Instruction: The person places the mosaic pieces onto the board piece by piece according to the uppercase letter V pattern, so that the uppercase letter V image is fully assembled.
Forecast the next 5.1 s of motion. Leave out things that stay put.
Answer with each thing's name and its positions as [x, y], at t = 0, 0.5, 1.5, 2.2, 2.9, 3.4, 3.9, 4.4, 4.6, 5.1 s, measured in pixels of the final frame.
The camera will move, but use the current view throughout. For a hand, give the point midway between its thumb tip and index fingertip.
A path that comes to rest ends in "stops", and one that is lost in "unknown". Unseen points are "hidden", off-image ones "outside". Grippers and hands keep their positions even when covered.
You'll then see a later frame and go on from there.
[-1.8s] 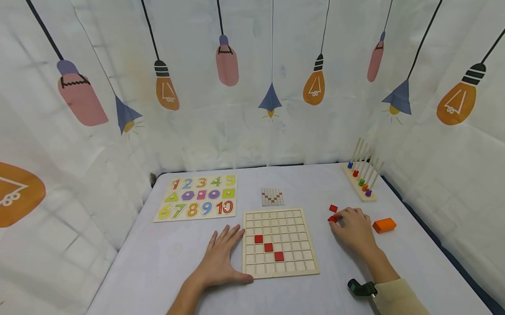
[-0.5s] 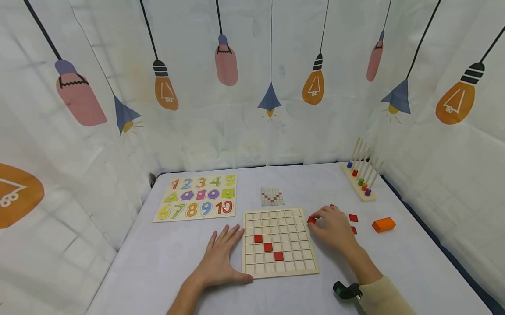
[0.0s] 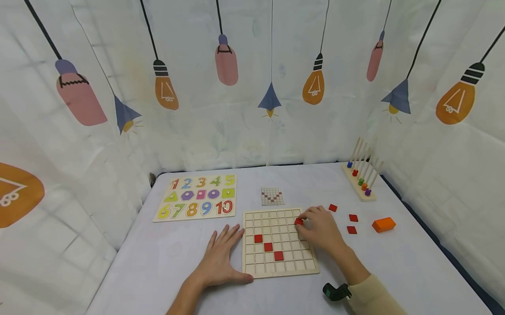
red square mosaic tile: [299, 221] [283, 225] [256, 225] [249, 230] stops
right hand: [291, 225] [275, 229] [247, 228] [240, 233] [239, 234] [244, 231] [262, 231] [287, 230] [299, 229] [327, 229]

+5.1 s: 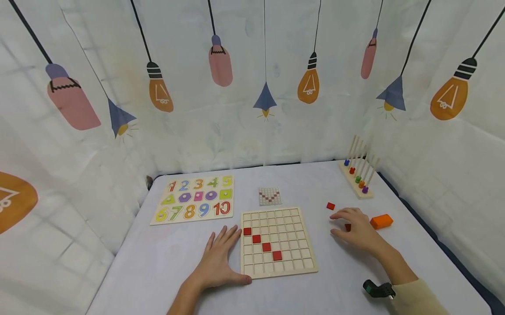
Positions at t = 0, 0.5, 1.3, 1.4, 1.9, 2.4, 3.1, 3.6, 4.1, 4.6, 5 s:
red square mosaic tile: [348, 227] [349, 228] [348, 228] [348, 229] [346, 229] [337, 228] [317, 230] [301, 237] [289, 242] [285, 244] [285, 244]
right hand: [324, 228] [337, 231] [343, 233] [342, 233] [341, 233] [332, 232] [312, 236] [294, 242] [281, 247] [278, 248] [277, 249]

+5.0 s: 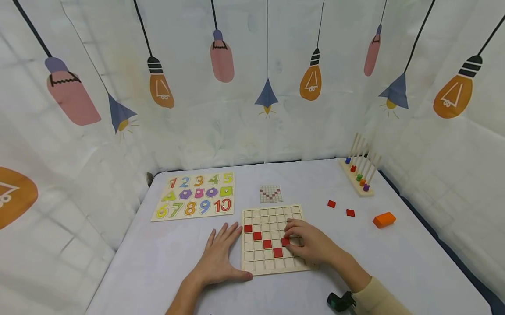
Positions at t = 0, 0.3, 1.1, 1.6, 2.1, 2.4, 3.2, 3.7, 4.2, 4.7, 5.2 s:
red square mosaic tile: [350, 213] [350, 213] [350, 213] [350, 213] [350, 213] [350, 213] [346, 211] [335, 213] [323, 219] [314, 223] [302, 227]
right hand: [278, 246] [279, 246] [304, 231] [326, 219] [341, 216] [343, 218] [339, 216] [329, 218] [317, 223] [306, 229] [294, 233]

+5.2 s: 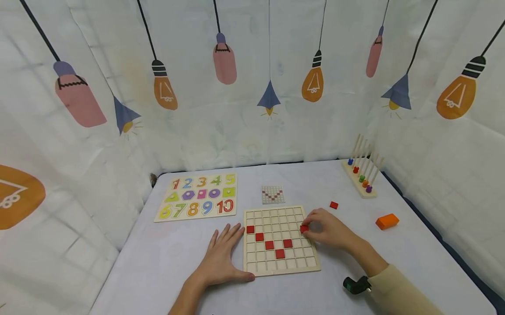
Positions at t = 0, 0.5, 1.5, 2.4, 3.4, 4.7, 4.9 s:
red square mosaic tile: [304, 228] [297, 231] stops
right hand: [296, 234] [289, 237] [287, 238] [298, 228] [322, 213] [329, 208] [330, 209]

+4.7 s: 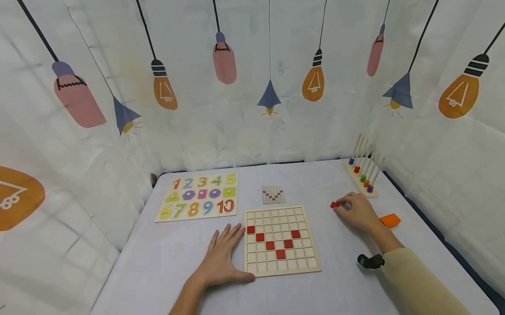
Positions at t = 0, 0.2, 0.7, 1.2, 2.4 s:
red square mosaic tile: [335, 205] [334, 205] [334, 206] [324, 214] hidden
right hand: [330, 208] [330, 209] [330, 209] [320, 218] unknown

